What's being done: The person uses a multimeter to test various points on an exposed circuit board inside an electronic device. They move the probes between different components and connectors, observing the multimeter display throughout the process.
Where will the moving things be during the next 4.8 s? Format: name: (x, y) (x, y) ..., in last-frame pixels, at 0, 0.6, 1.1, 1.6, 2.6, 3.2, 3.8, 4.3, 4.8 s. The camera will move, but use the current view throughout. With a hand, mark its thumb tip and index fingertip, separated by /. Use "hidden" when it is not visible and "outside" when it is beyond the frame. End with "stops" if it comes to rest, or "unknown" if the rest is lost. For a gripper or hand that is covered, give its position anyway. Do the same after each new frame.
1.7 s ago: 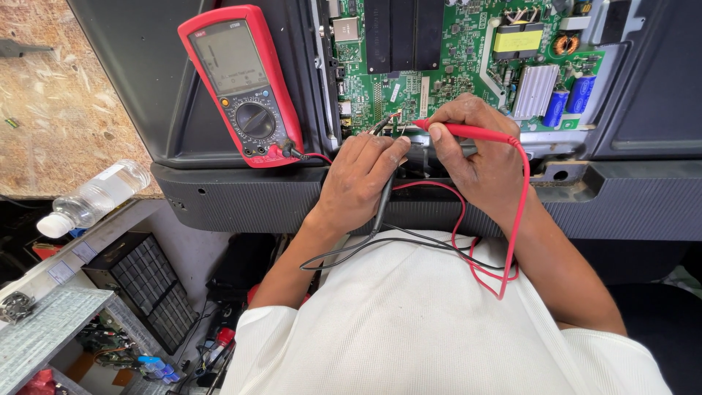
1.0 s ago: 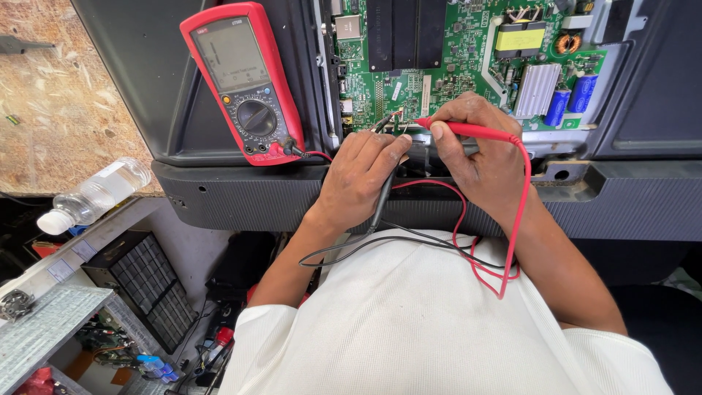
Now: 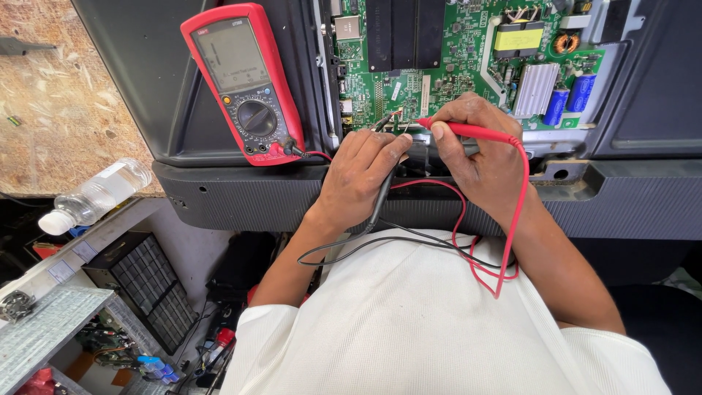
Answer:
red multimeter probe: (466, 129) (466, 131) (466, 132) (464, 132) (503, 134) stops
black multimeter probe: (385, 187) (382, 183) (380, 181) (379, 182) (370, 181) (355, 174) stops
left hand: (404, 157)/(411, 141) (402, 157)/(412, 141) (403, 154)/(413, 141) (403, 153)/(413, 139) (404, 160)/(409, 143) (389, 154)/(394, 138) stops
right hand: (437, 120)/(435, 119) (440, 121)/(437, 121) (437, 120)/(435, 121) (437, 120)/(434, 121) (476, 125)/(470, 123) (473, 125)/(469, 126) stops

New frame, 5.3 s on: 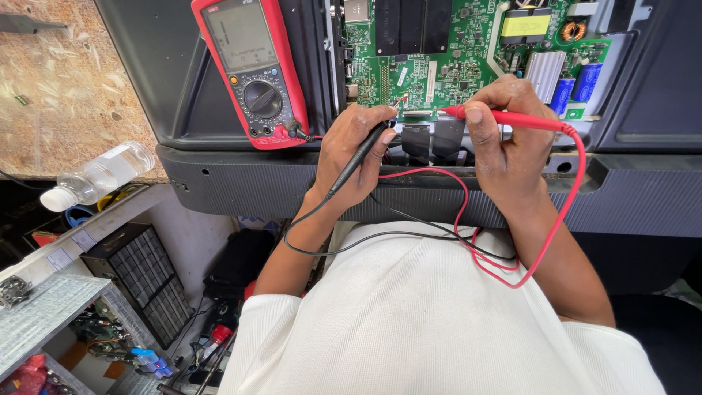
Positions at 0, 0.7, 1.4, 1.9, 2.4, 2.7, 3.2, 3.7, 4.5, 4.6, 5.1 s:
red multimeter probe: (506, 118) (527, 111) (701, 58) (661, 66) stops
black multimeter probe: (358, 158) (348, 155) (252, 108) (261, 103) stops
flat ribbon cable, black with a white underside: (416, 140) (416, 140) (416, 140) (416, 140) (408, 154) (408, 162) (404, 156) stops
left hand: (388, 133)/(395, 114) (368, 123)/(378, 101) (215, 96)/(236, 62) (330, 116)/(341, 98) (393, 138)/(392, 139) (403, 165)/(401, 170) (401, 169)/(393, 172) (406, 179)/(388, 181) (404, 181)/(416, 174) (402, 179)/(416, 175) (401, 175)/(410, 177)
right hand: (476, 104)/(472, 108) (494, 92)/(488, 98) outside/(695, 24) (648, 95)/(644, 64) (421, 153)/(422, 138) (410, 153)/(410, 155) (423, 151)/(423, 166) (422, 149)/(422, 164) (415, 150)/(420, 164) (415, 151)/(419, 163) (409, 157)/(415, 161)

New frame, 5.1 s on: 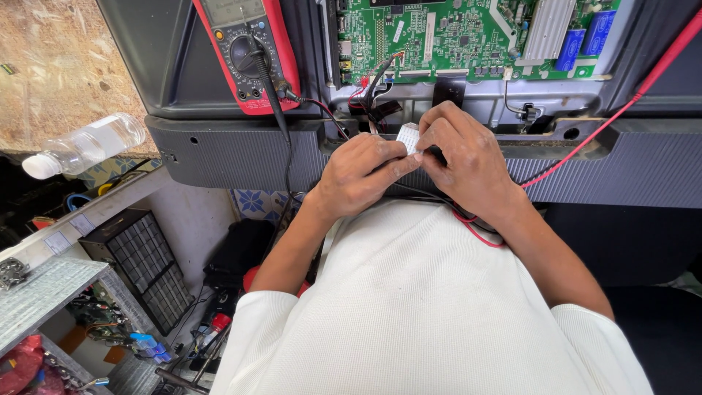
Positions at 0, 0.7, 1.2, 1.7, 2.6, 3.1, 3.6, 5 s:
red multimeter probe: (671, 50) (671, 50) (671, 50) (671, 50) (671, 50) outside hidden (504, 105)
black multimeter probe: (268, 84) (268, 84) (268, 84) (268, 84) (268, 84) (286, 107) (290, 166) (385, 159)
flat ribbon cable, black with a white underside: (408, 138) (410, 141) (411, 145) (413, 143) (426, 128) stops
left hand: (409, 160)/(418, 162) (411, 161)/(411, 164) (411, 159)/(405, 165) (411, 158)/(403, 164) (314, 119)/(325, 101) (266, 76)/(279, 67) (321, 136)/(324, 107) (415, 125)/(411, 108)
right hand: (417, 143)/(423, 147) (416, 144)/(423, 147) (422, 144)/(424, 148) (426, 142)/(425, 146) outside outside outside (478, 120)/(483, 109)

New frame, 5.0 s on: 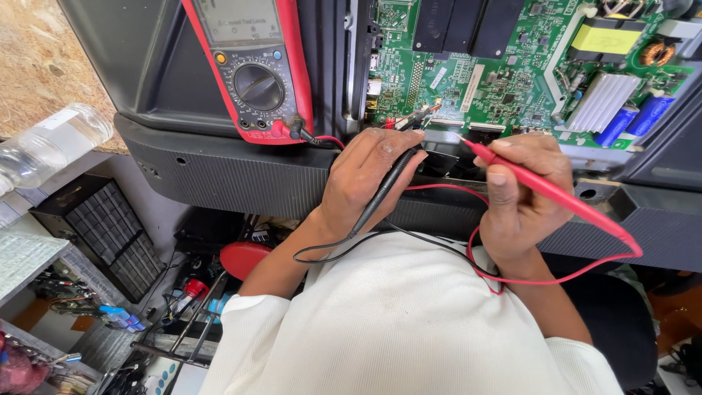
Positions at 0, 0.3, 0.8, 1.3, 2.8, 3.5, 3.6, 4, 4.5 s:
red multimeter probe: (546, 189) (536, 172) (537, 178) (544, 180) (541, 164) (539, 167) (540, 167) (516, 188) (440, 179)
black multimeter probe: (385, 187) (382, 184) (377, 184) (376, 182) (373, 176) (372, 177) (373, 177) (373, 179) (367, 185)
right hand: (498, 168)/(503, 149) (509, 163)/(509, 147) (531, 162)/(532, 147) (534, 157)/(537, 144) (524, 138)/(517, 133) (523, 138)/(516, 135) (522, 138)/(517, 134) (510, 135)/(521, 123) (461, 104)/(468, 67)

